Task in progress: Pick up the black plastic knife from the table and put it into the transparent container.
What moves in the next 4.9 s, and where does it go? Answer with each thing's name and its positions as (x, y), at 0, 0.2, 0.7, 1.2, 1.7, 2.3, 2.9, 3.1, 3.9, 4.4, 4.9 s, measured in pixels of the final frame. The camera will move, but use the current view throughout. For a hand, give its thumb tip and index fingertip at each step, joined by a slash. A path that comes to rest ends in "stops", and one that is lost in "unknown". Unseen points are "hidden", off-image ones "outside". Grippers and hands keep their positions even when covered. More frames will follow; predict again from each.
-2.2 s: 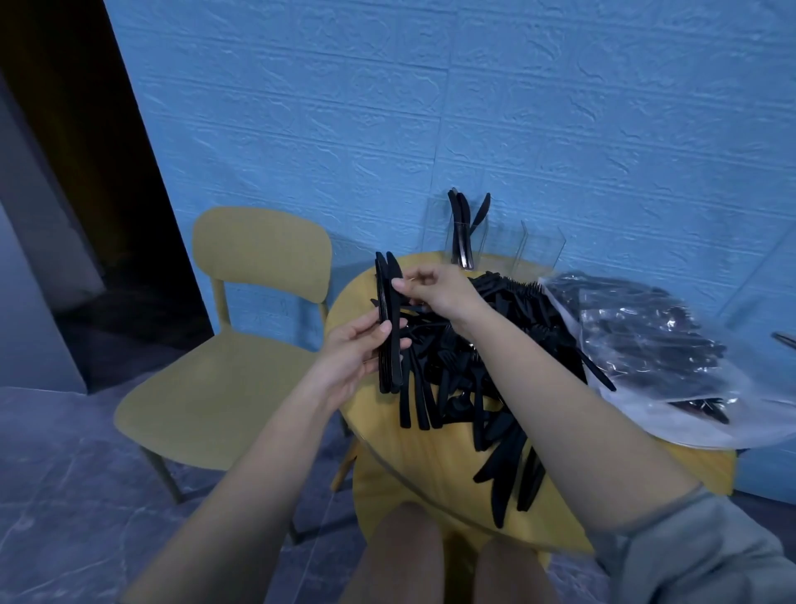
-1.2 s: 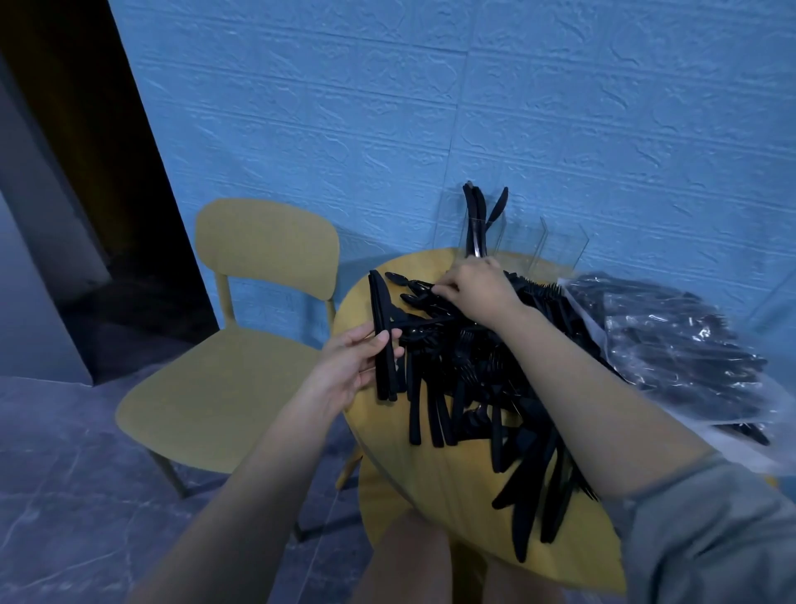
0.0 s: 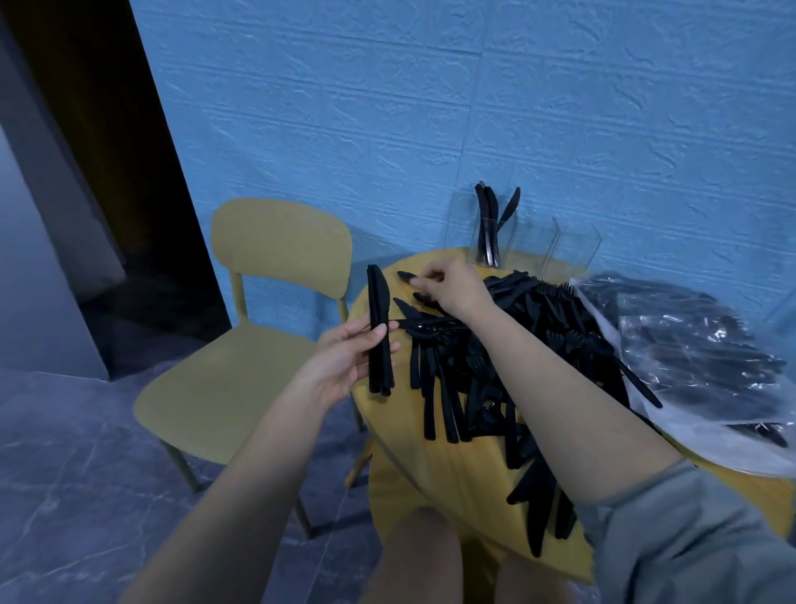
bunch of black plastic knives: (379, 330) (378, 334) (378, 331) (393, 334) (413, 342) (437, 327) (372, 335) (367, 338) (387, 342) (413, 343) (398, 326)
black plastic knife: hidden hidden hidden (444, 300) (500, 275) (452, 315) hidden hidden hidden hidden hidden
black plastic knife: hidden hidden hidden hidden hidden hidden hidden hidden (454, 257) (460, 305) hidden
left hand: (387, 330)/(392, 314) (385, 332)/(390, 319) (383, 330)/(388, 317) (400, 334)/(400, 324) (421, 344)/(415, 330) (443, 335)/(450, 316) (380, 335)/(386, 321) (374, 339)/(379, 323) (395, 342)/(394, 326) (422, 343)/(428, 331) (407, 328)/(409, 311)
right hand: (411, 278)/(415, 285) (420, 302)/(422, 305) (396, 307)/(414, 301) (430, 277)/(439, 271) (515, 251)/(523, 257) (460, 268)/(459, 273) (442, 319)/(439, 313) (416, 321)/(416, 312) (456, 264)/(455, 258) (453, 313)/(461, 295) (412, 319)/(402, 311)

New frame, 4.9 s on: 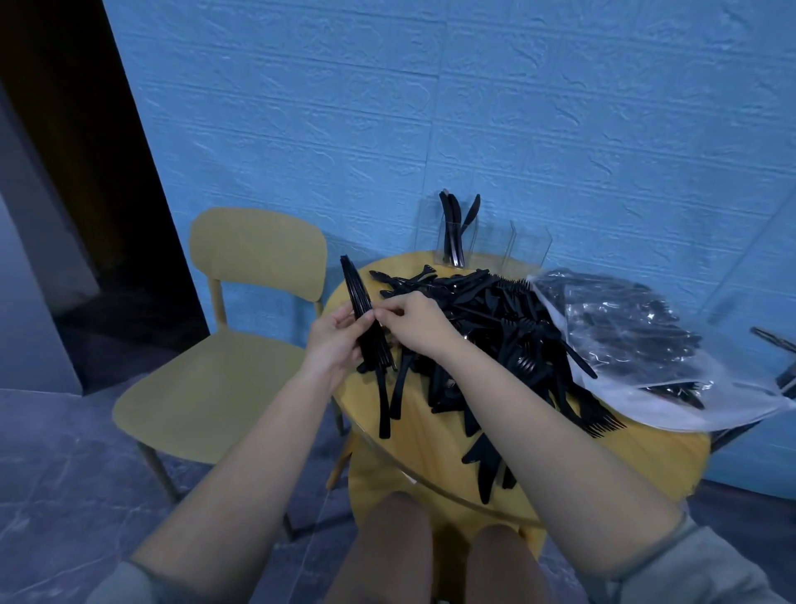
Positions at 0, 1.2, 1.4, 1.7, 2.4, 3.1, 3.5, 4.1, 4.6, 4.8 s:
bunch of black plastic knives: (366, 314) (357, 316) (390, 292) (407, 291) (479, 206) (480, 185) (463, 218) (462, 225) stops
bunch of black plastic knives: hidden hidden hidden hidden hidden hidden hidden (459, 276) (459, 255) (475, 254)
left hand: (373, 315)/(375, 301) (365, 319)/(364, 302) (400, 300)/(400, 279) (419, 299)/(412, 275) (478, 228)/(478, 209) (436, 227)/(448, 223) (442, 222)/(448, 217) (459, 281)/(451, 284) (437, 260)/(441, 256) (452, 268)/(454, 263)
right hand: (377, 307)/(369, 301) (407, 268)/(410, 270) (407, 266)/(412, 268) (418, 268)/(418, 278) (474, 204)/(475, 209) (480, 169)/(481, 175) (457, 212)/(477, 200) (469, 279)/(458, 275) (493, 267)/(490, 268) (490, 248)/(486, 255)

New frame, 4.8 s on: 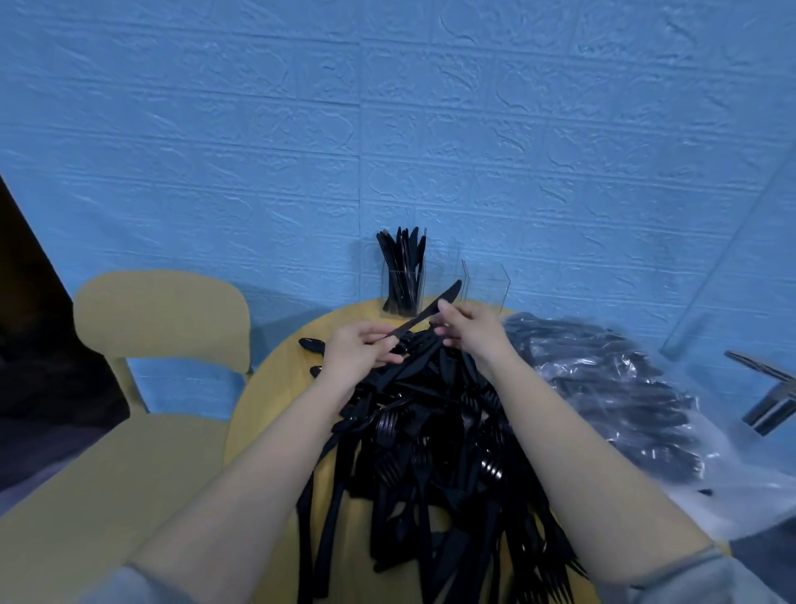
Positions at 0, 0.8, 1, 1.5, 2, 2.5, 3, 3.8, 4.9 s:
bunch of black plastic knives: (420, 316) (354, 367) (348, 365) (364, 365) (395, 383) (371, 433) (375, 450) (346, 421) (372, 433)
black plastic knife: hidden hidden hidden (426, 334) (400, 371) hidden hidden hidden hidden
left hand: (393, 339)/(396, 331) (356, 375)/(359, 358) (352, 373)/(358, 362) (369, 377)/(370, 360) (394, 411)/(407, 378) (365, 431)/(384, 408) (378, 443)/(391, 432) (350, 426)/(360, 404) (370, 449)/(386, 420)
right hand: (438, 306)/(434, 315) (413, 356)/(395, 353) (411, 343)/(399, 340) (428, 341)/(423, 334) (405, 378)/(398, 377) (366, 410)/(379, 399) (364, 403)/(381, 380) (413, 362)/(398, 357) (397, 375)/(393, 372)

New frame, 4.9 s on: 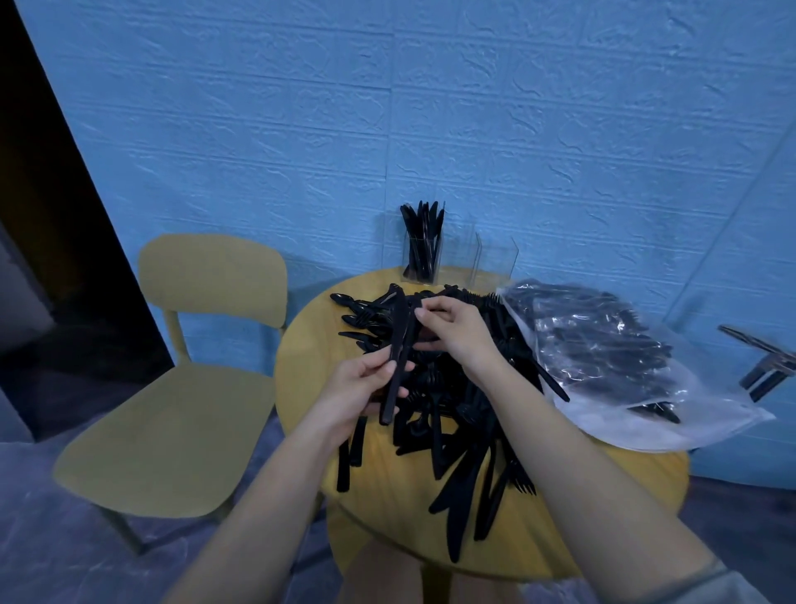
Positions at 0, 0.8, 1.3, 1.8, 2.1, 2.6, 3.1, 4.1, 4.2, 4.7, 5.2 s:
bunch of black plastic knives: (397, 355) (396, 371) (378, 350) (369, 347) (371, 347) (382, 352) (384, 361) (321, 388) (315, 388) (304, 388) (302, 410)
black plastic fork: hidden hidden hidden hidden hidden (469, 266) (482, 300) hidden hidden hidden hidden
black plastic knife: (343, 458) (343, 458) (343, 458) (343, 458) (343, 458) (343, 458) (343, 458) (343, 458) (343, 458) (343, 458) (344, 437)
left hand: (395, 363)/(409, 342) (396, 369)/(411, 355) (380, 352)/(388, 341) (371, 350)/(377, 339) (374, 351)/(383, 339) (384, 356)/(394, 343) (386, 367)/(395, 352) (325, 393)/(336, 379) (320, 393)/(330, 380) (307, 394)/(317, 381) (306, 418)/(316, 404)
right hand: (418, 312)/(414, 311) (409, 323)/(408, 320) (431, 303)/(424, 296) (430, 313)/(419, 305) (427, 316)/(420, 312) (481, 254)/(476, 253) (493, 290)/(493, 296) (407, 345)/(402, 335) (419, 343)/(415, 336) (325, 406)/(353, 403) (346, 401)/(350, 386)

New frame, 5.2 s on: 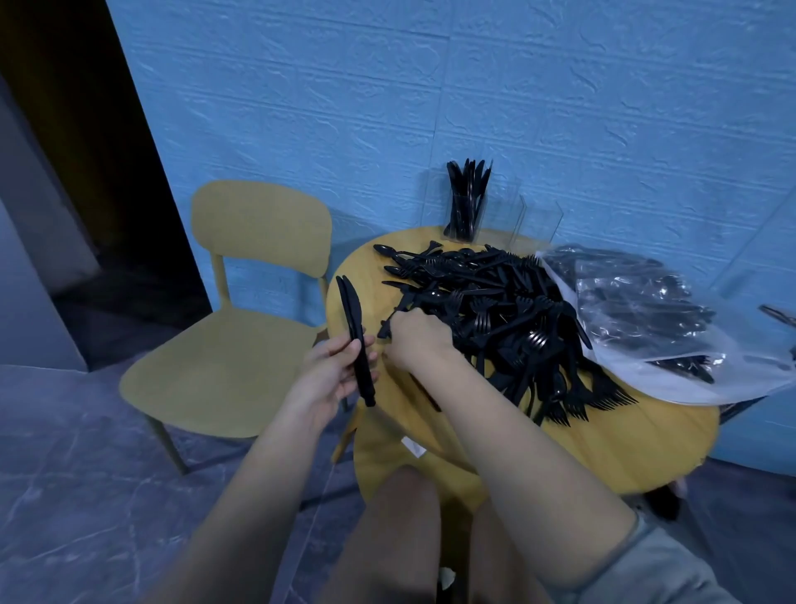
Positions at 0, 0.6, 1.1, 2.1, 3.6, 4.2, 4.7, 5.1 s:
bunch of black plastic knives: (357, 340) (387, 342) (372, 343) (384, 340) (438, 354) (477, 349) (459, 353) (445, 355)
black plastic knife: (397, 359) (400, 339) hidden hidden hidden hidden hidden hidden
black plastic knife: (415, 350) (415, 350) (420, 349) (397, 327) hidden hidden hidden hidden
left hand: (361, 347)/(369, 336) (389, 348)/(400, 335) (380, 350)/(382, 338) (391, 343)/(396, 327) (446, 359)/(447, 343) (480, 358)/(489, 335) (466, 359)/(474, 342) (451, 361)/(457, 342)
right hand: (396, 336)/(398, 324) (402, 313)/(402, 322) (414, 336)/(429, 333) (397, 331)/(402, 341) (518, 324)/(508, 313) (497, 305)/(498, 307) (510, 385)/(497, 371) (489, 387)/(480, 376)

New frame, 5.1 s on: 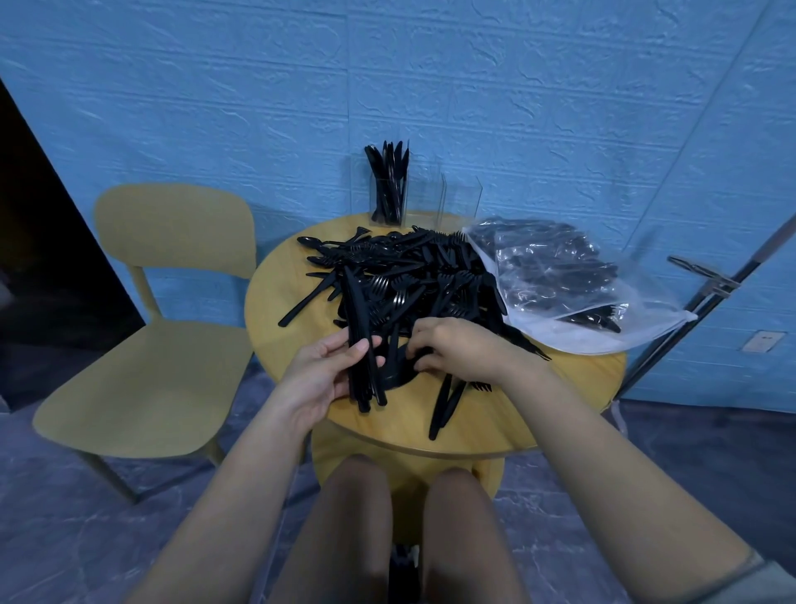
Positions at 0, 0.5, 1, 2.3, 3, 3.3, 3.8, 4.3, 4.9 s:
bunch of black plastic knives: (361, 339) (346, 320) (380, 314) (341, 325) (394, 303) (419, 279) (407, 234) (403, 168) (419, 133)
black plastic knife: hidden (415, 368) hidden (409, 368) (427, 278) (430, 275) hidden hidden hidden
left hand: (367, 344)/(372, 325) (355, 326)/(358, 307) (389, 321)/(394, 300) (352, 326)/(355, 314) (403, 296)/(409, 280) (425, 281)/(434, 260) (412, 231)/(427, 226) (398, 172)/(409, 169) (388, 182)/(394, 175)
right hand: (411, 365)/(404, 356) (429, 306)/(423, 300) (396, 300)/(393, 311) (418, 369)/(403, 350) (430, 255)/(426, 259) (428, 250)/(427, 251) (409, 202)/(410, 207) (402, 152)/(405, 154) (418, 121)/(424, 125)

